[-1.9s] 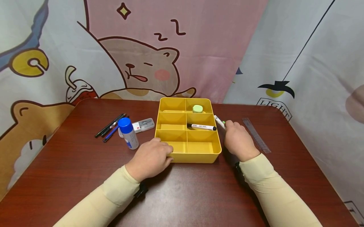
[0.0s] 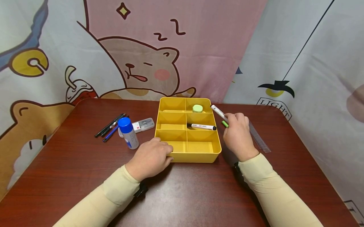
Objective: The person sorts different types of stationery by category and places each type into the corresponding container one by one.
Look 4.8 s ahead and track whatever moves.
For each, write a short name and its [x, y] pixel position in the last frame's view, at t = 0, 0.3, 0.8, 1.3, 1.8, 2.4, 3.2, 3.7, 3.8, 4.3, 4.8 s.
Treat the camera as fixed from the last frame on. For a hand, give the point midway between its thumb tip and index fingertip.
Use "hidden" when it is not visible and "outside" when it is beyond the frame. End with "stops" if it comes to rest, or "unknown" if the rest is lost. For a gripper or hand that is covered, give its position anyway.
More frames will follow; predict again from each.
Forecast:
white marker with black cap: [221, 115] [218, 114] [212, 115] [210, 117] [209, 118] [207, 120] [206, 122] stops
right hand: [231, 121] [228, 120] [224, 121] [221, 122] [219, 123] [218, 123] stops

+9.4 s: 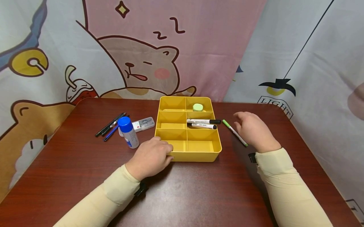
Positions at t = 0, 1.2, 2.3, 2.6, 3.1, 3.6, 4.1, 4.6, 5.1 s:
right hand: [238, 120] [239, 136] [240, 139] stops

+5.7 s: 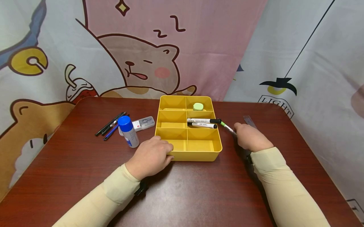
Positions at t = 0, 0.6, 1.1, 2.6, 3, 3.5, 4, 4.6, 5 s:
pen with green cap: [230, 130] [228, 123] [227, 117] [223, 111] [216, 116] [212, 119] [209, 121] [207, 123] [207, 124]
right hand: [240, 136] [239, 132] [239, 126] [237, 117] [231, 121] [228, 122] [225, 123] [224, 126] [223, 127]

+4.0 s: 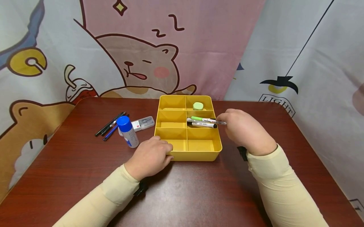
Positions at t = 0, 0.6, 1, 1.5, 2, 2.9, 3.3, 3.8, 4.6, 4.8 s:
pen with green cap: [209, 120] [207, 123] [206, 124] [205, 126] stops
right hand: [225, 123] [224, 126] [223, 126] [220, 128] [220, 128] [219, 128] [218, 128] stops

